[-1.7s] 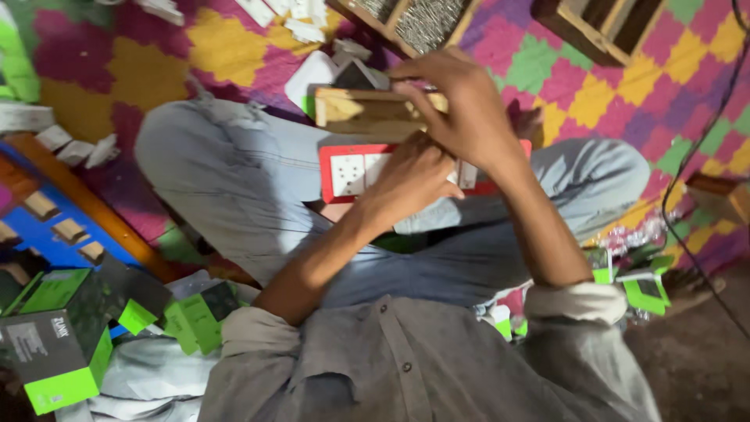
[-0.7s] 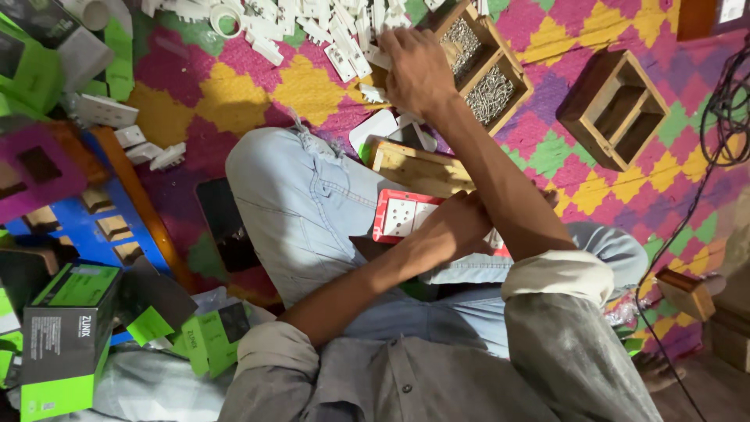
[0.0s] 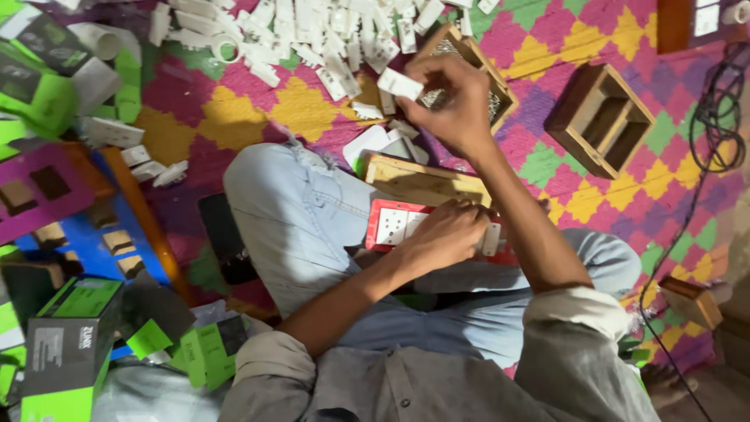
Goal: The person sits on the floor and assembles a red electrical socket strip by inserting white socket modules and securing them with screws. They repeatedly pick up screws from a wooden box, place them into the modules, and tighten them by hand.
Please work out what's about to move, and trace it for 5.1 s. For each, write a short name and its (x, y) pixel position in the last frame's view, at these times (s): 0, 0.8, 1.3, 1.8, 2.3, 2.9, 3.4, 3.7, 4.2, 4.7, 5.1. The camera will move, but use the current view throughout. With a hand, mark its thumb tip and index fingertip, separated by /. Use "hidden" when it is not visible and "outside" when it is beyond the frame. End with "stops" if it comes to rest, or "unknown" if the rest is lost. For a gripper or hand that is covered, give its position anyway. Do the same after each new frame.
red socket strip panel: (434, 230) (449, 250) (456, 255) (462, 255) (460, 255) (453, 254) stops
white switch module: (400, 84) (516, 236) (505, 264) (513, 266) (517, 267) (507, 260) (508, 263) stops
left hand: (473, 247)/(487, 216) (471, 255)/(475, 228) (469, 236)/(488, 228) (477, 238)/(492, 230) (491, 282)/(498, 234) (483, 287)/(502, 235) (481, 290)/(500, 239) (481, 290)/(499, 239) (480, 291)/(497, 240) (481, 292)/(504, 243) (482, 289)/(506, 239)
right hand: (405, 97)/(415, 69) (528, 238)/(533, 222) (520, 256)/(509, 246) (508, 287)/(525, 262) (522, 266)/(529, 249) (461, 146)/(463, 140) (467, 155)/(469, 149) (470, 162)/(469, 152) (476, 154)/(480, 145) (534, 266)/(530, 257) (533, 261)/(528, 253)

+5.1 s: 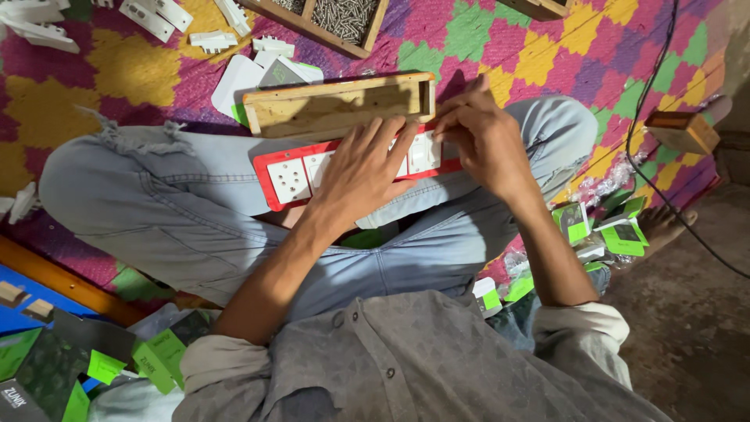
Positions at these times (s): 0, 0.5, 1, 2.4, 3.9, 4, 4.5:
red socket strip panel: (361, 162) (364, 159) (258, 114) (301, 107) (360, 144) stops
white switch module: (432, 150) (431, 148) hidden (293, 40) (366, 91) stops
left hand: (410, 187)/(412, 120) (399, 186)/(424, 129) (235, 97)/(223, 38) (261, 77)/(309, 49) (326, 108)/(372, 108) stops
right hand: (454, 134)/(443, 128) (444, 99)/(446, 89) outside (372, 41)/(377, 36) (392, 95)/(399, 84) stops

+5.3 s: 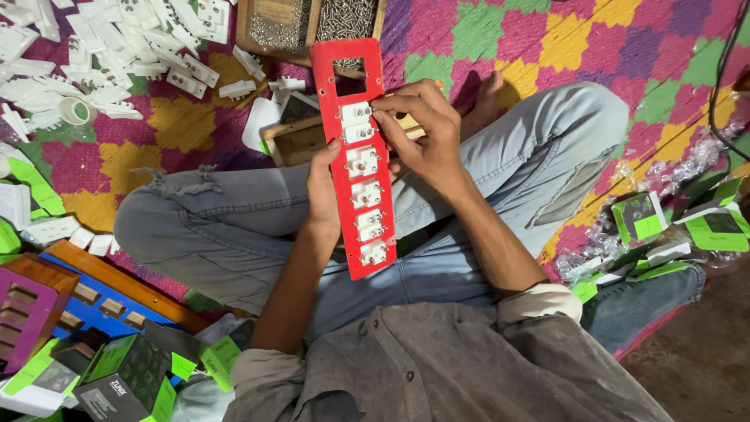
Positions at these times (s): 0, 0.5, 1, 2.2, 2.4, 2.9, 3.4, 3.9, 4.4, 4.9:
white switch module: (356, 114) (353, 113) (351, 119) (350, 118) (352, 119) (338, 114) stops
left hand: (332, 142)/(376, 131) (331, 143)/(371, 129) (344, 146)/(364, 123) (342, 144)/(368, 126) (344, 145)/(371, 129) (331, 142)/(366, 124) (331, 142)/(362, 124) stops
right hand: (380, 115)/(382, 101) (376, 113)/(383, 99) (375, 121)/(377, 105) (374, 120)/(374, 105) (373, 119)/(378, 106) (377, 130)/(378, 110) (371, 137)/(372, 120) (372, 138)/(365, 105) stops

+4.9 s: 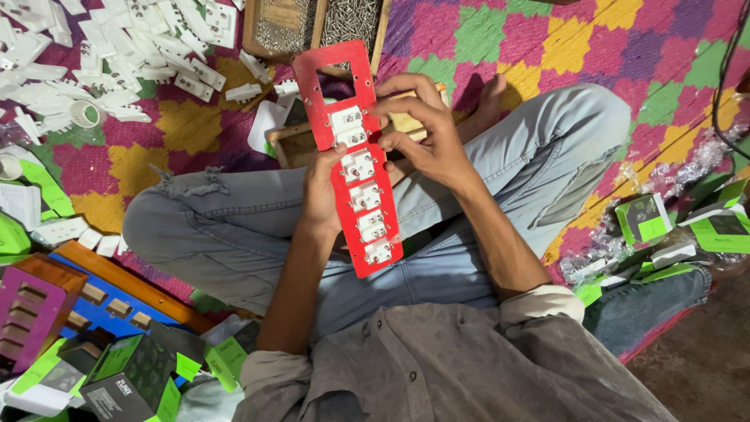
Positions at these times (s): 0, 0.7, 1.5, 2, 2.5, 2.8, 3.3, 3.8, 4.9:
white switch module: (346, 118) (337, 116) (331, 111) (334, 112) (340, 112) (345, 112) (352, 115) (357, 119) (359, 121)
small metal screw: hidden hidden hidden (355, 31) (360, 82) (366, 108) (367, 113) (373, 111) (377, 119)
left hand: (339, 148)/(365, 127) (338, 124)/(322, 110) (330, 114)/(322, 115) (332, 115)/(324, 113) (339, 113)/(329, 109) (346, 114)/(335, 115) (354, 120)/(341, 117) (360, 129)/(347, 113) (360, 130)/(349, 118)
right hand: (378, 143)/(377, 113) (362, 143)/(355, 92) (356, 36)/(357, 30) (362, 34)/(371, 33) (379, 86)/(373, 78) (378, 106)/(377, 102) (379, 104)/(372, 104) (389, 118)/(382, 109) (383, 121)/(384, 113)

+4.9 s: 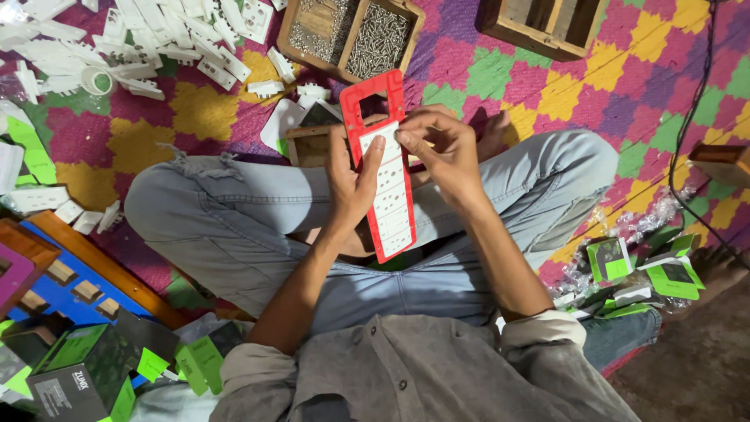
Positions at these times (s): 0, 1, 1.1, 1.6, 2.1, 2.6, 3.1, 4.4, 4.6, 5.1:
red socket strip panel: (381, 168) (376, 168) (375, 167) (378, 167) (373, 165) (370, 163) (366, 164) (364, 165) (365, 166) (371, 163)
white switch module: (379, 132) (374, 135) (373, 136) (375, 133) (368, 130) (365, 129) (356, 124) (352, 123) (353, 123) (361, 122)
small metal screw: (396, 132) (391, 134) (390, 136) (393, 127) (386, 122) (377, 122) hidden hidden hidden hidden
small metal screw: hidden hidden hidden hidden hidden hidden hidden hidden (393, 59) (389, 94)
left hand: (379, 141)/(369, 128) (370, 142)/(362, 128) (369, 141)/(362, 129) (372, 137)/(362, 126) (366, 134)/(356, 129) (361, 131)/(354, 127) (351, 128)/(344, 128) (347, 124)/(341, 128) (348, 124)/(342, 127) (358, 122)/(351, 119)
right hand: (402, 135)/(403, 128) (391, 139)/(393, 111) (389, 139)/(393, 110) (393, 142)/(401, 126) (394, 131)/(393, 123) (387, 130)/(386, 122) (395, 67)/(398, 52) (387, 65)/(390, 58) (393, 57)/(396, 50) (406, 85)/(398, 85)

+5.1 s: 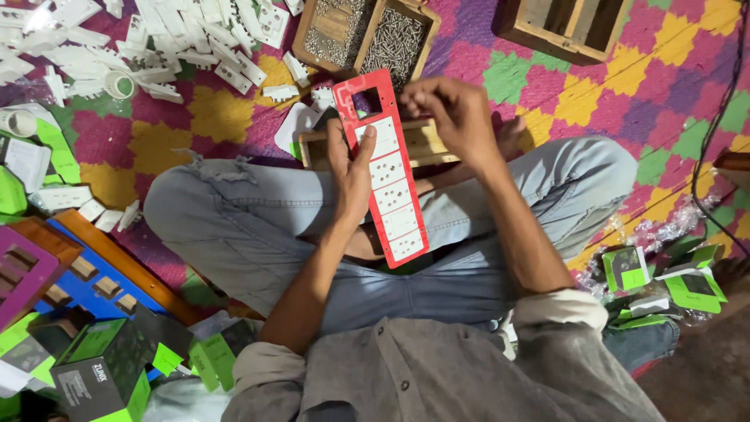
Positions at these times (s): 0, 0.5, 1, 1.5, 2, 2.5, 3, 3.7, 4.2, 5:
red socket strip panel: (382, 169) (388, 169) (391, 172) (392, 173) (391, 176) stops
white switch module: (374, 128) (384, 133) (387, 140) (391, 141) (390, 142) (392, 145) (394, 146) (388, 140) (385, 138) (391, 143)
small metal screw: (402, 100) (403, 134) (401, 136) (408, 138) (408, 136) (407, 139) (407, 138) (401, 135) hidden hidden
left hand: (370, 128)/(364, 124) (382, 136)/(374, 132) (386, 143)/(376, 134) (387, 146)/(379, 136) (388, 147)/(378, 134) (390, 146)/(379, 136) (393, 147)/(383, 136) (384, 139)/(375, 133) (383, 135)/(375, 130) (388, 142)/(379, 144)
right hand: (419, 91)/(411, 91) (414, 127)/(412, 128) (404, 136)/(408, 129) (411, 140)/(420, 132) (410, 141)/(417, 131) (407, 139)/(408, 120) (411, 138)/(411, 125) (407, 135)/(411, 136) (417, 75)/(410, 63) (393, 79)/(371, 45)

